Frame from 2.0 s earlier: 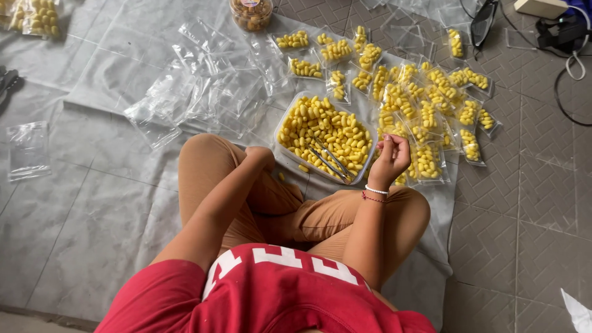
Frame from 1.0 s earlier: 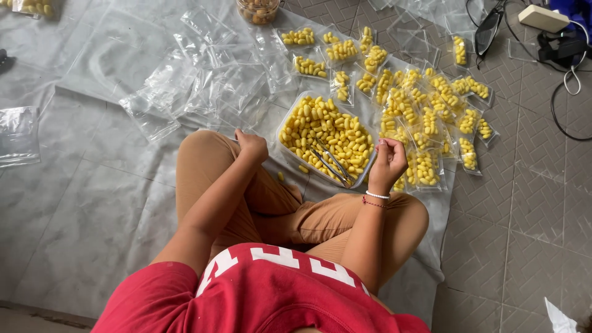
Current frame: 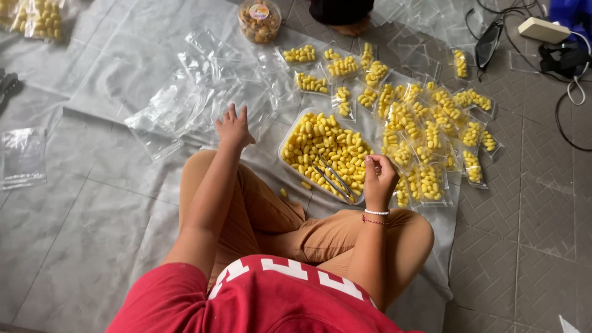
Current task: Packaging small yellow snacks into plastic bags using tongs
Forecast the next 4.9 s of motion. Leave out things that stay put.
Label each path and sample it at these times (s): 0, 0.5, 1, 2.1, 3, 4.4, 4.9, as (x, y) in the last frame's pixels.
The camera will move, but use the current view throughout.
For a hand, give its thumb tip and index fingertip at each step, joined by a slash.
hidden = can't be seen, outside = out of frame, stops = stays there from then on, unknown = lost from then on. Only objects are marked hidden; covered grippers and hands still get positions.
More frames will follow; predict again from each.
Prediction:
small clear plastic bag: hidden hidden (239, 103) (245, 100) (316, 169) (289, 153) (285, 152)
left hand: (256, 145)/(244, 107) (251, 141)/(242, 107) (247, 137)/(238, 107) (256, 140)/(249, 105) (293, 158)/(304, 157) (299, 163)/(299, 142) (295, 158)/(295, 139)
right hand: (368, 157)/(366, 158) (365, 158)/(364, 160) (358, 159)/(356, 161) (353, 163)/(352, 165) (339, 161)/(340, 149) (347, 235)/(315, 229) unknown

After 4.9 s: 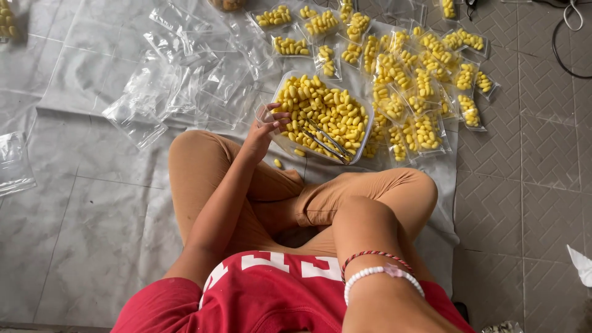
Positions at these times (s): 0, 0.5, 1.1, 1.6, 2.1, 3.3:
left hand: (279, 122)/(277, 103) (278, 122)/(278, 104) (276, 121)/(277, 104) (276, 121)/(278, 105) (276, 123)/(277, 106) (284, 121)/(274, 115)

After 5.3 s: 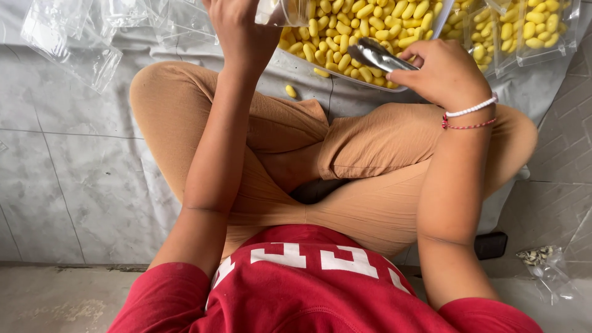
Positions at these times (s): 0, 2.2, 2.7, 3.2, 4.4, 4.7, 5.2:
metal tongs: (387, 59) (389, 13) (370, 5) (361, 2) (376, 6) (364, 9) (342, 16)
small clear plastic bag: (282, 12) hidden outside outside outside outside (281, 6)
right hand: (393, 76)/(401, 63) (378, 23)/(387, 8) (370, 26)/(388, 27) (363, 19)/(368, 39) (368, 17)/(390, 38) (360, 23)/(369, 40) (340, 38)/(344, 23)

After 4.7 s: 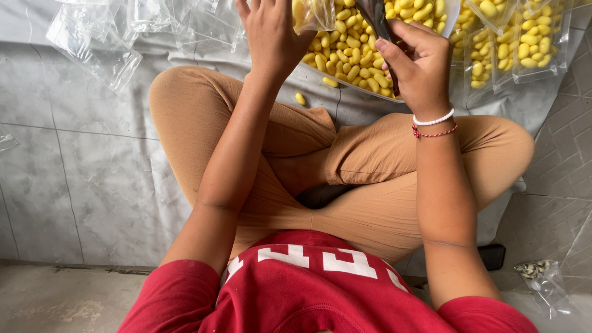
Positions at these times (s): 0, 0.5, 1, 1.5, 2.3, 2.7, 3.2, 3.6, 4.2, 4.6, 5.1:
metal tongs: (381, 25) (362, 30) (374, 27) (364, 28) (369, 30) (361, 46) (357, 52) (392, 40) (378, 38) (384, 23) (359, 52)
small clear plastic bag: (313, 15) (302, 20) (289, 25) (277, 39) (308, 17) (321, 28) (317, 31) (316, 25) (315, 15) (315, 14) (323, 31)
right hand: (378, 37)/(385, 52) (360, 49)/(363, 36) (372, 46)/(385, 38) (362, 44)/(374, 31) (375, 51)/(383, 26) (362, 63)/(366, 38) (363, 68)/(368, 44) (395, 60)/(406, 33) (378, 53)/(390, 49) (390, 46)/(393, 25) (357, 65)/(358, 45)

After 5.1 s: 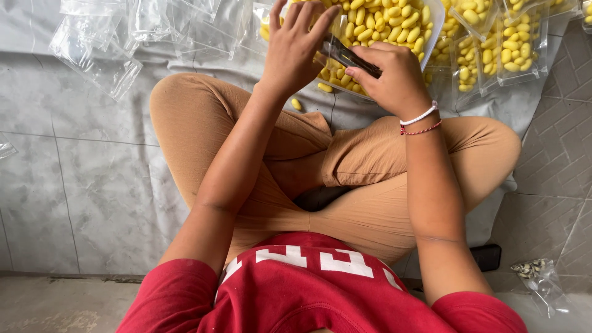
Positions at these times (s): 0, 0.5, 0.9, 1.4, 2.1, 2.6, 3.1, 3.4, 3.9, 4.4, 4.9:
metal tongs: (350, 57) (381, 39) (360, 40) (350, 46) (348, 58) (369, 40) (374, 47) (367, 47) (352, 19) (332, 32) (367, 55)
small clear plastic bag: (315, 39) (306, 22) (309, 24) (301, 20) (314, 33) (314, 24) (290, 20) (297, 20) (297, 16) (298, 21) (291, 16)
left hand: (317, 55)/(334, 7) (295, 39)/outside (306, 32)/outside (288, 27)/outside (310, 51)/(338, 15) (307, 31)/outside (277, 39)/outside (280, 38)/(282, 13) (306, 22)/outside (309, 28)/outside (305, 17)/outside
right hand: (348, 70)/(349, 51) (384, 59)/(394, 37) (361, 54)/(372, 51) (362, 63)/(363, 48) (347, 75)/(353, 53) (374, 64)/(382, 39) (372, 62)/(386, 58) (370, 59)/(377, 59) (360, 44)/(355, 33) (339, 56)/(340, 39) (365, 67)/(380, 67)

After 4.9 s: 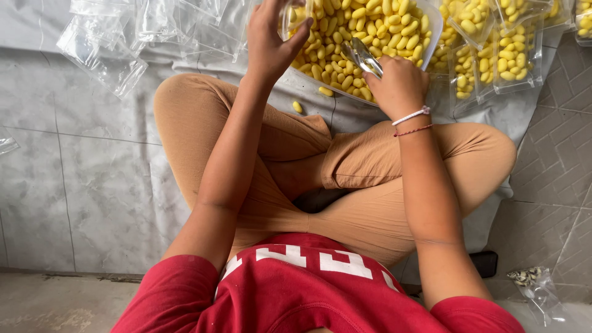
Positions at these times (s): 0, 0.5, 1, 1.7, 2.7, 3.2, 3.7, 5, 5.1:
metal tongs: (367, 60) (363, 57) (360, 53) (355, 20) (371, 51) (352, 67) (376, 40) (358, 58) (359, 58)
small clear plastic bag: (295, 20) (303, 22) (305, 21) (303, 18) (278, 11) (272, 12) (305, 22) (290, 19) (289, 20)
left hand: (309, 21)/outside (311, 33)/(310, 1) (312, 33)/(312, 5) (311, 30)/(302, 3) (298, 5)/outside (293, 3)/outside (315, 37)/(310, 2) (309, 12)/outside (307, 11)/outside
right hand: (365, 72)/(380, 73) (363, 69)/(376, 72) (360, 67)/(373, 68) (359, 45)/(358, 33) (369, 65)/(372, 53) (351, 79)/(362, 73) (381, 59)/(385, 40) (356, 73)/(374, 73) (357, 73)/(374, 73)

